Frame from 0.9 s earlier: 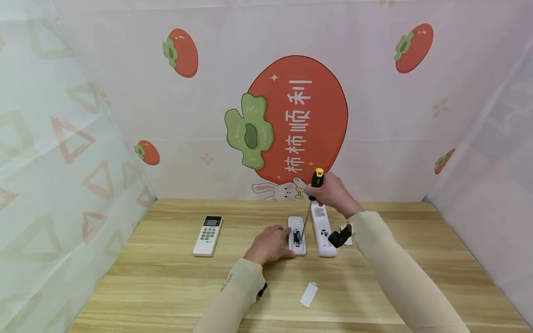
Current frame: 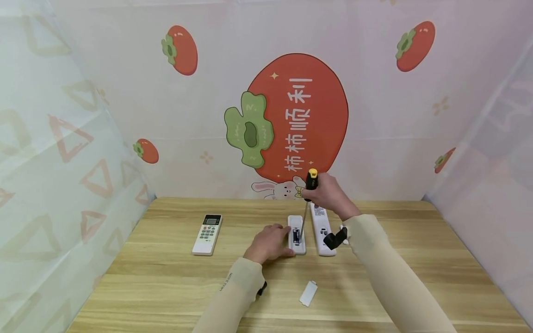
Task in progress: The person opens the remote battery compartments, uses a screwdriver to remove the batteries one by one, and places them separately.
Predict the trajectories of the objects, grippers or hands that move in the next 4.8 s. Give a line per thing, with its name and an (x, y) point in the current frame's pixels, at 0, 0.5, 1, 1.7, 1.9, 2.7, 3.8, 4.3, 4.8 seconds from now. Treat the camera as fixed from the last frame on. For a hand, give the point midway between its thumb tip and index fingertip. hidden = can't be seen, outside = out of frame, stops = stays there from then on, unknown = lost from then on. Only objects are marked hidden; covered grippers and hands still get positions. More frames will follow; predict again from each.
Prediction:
black and yellow screwdriver: (308, 199) (316, 198) (320, 199) (314, 199) (312, 200) (307, 195) (299, 200) (299, 204) (303, 208)
right hand: (301, 193) (309, 190) (313, 195) (305, 194) (303, 193) (298, 191) (290, 198) (290, 203) (294, 206)

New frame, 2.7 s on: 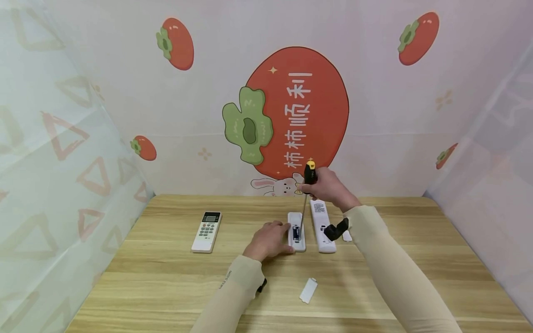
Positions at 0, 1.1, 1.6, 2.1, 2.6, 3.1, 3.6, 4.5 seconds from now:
black and yellow screwdriver: (306, 192) (299, 198) (299, 201) (303, 205) (305, 208) (306, 209) stops
right hand: (297, 188) (290, 196) (289, 200) (293, 203) (297, 208) (299, 209) (299, 210) (297, 215)

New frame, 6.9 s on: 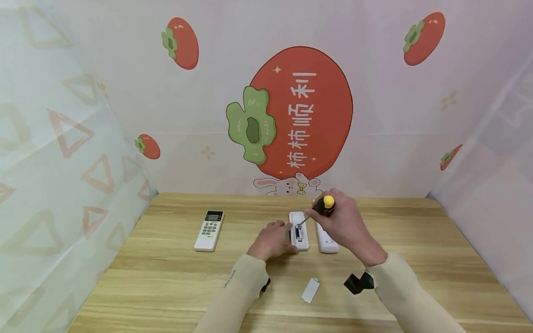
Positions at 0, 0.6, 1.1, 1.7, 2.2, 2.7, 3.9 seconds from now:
black and yellow screwdriver: (316, 210) (326, 205) (336, 201) (345, 198) (350, 199) (352, 199) (357, 198)
right hand: (309, 212) (320, 203) (332, 197) (344, 193) (351, 192) (355, 191) (363, 190)

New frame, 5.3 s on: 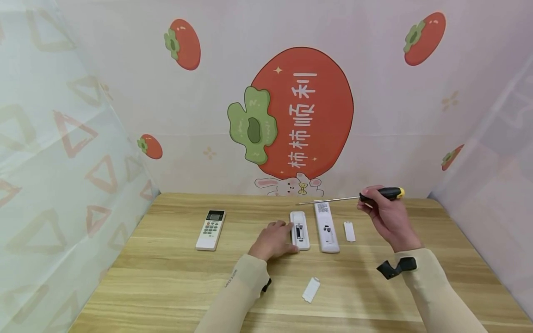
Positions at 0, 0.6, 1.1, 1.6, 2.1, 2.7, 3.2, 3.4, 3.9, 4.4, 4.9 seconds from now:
black and yellow screwdriver: (358, 198) (349, 198) (339, 203) (334, 207) (333, 207) (323, 203) (315, 195) stops
right hand: (361, 192) (346, 194) (334, 199) (329, 203) (327, 204) (317, 202) (309, 194) (306, 195) (306, 191) (303, 196) (306, 197)

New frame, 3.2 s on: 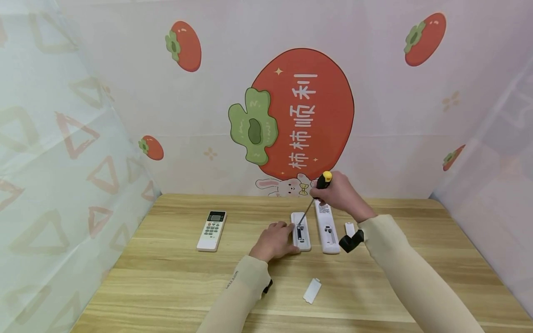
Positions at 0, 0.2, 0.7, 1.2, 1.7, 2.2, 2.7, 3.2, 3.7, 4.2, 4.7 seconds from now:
small black battery: (300, 233) (300, 233) (300, 233) (300, 233) (300, 233) (300, 233) (300, 233) (300, 233) (300, 233) (315, 223) hidden
right hand: (310, 195) (307, 196) (307, 192) (304, 197) (307, 198) (306, 191) (305, 188) (305, 190) (303, 188) (307, 185) (311, 184)

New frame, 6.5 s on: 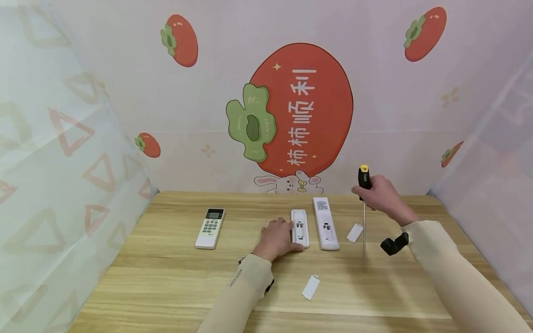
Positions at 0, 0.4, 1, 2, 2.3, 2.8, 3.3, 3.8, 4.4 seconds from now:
black and yellow screwdriver: (364, 203) (376, 213) (389, 224) (393, 233) (393, 235) (391, 241) (390, 244) (388, 246) (387, 248)
right hand: (356, 194) (366, 202) (377, 212) (383, 221) (382, 224) (380, 230) (380, 232) (379, 235) (380, 237)

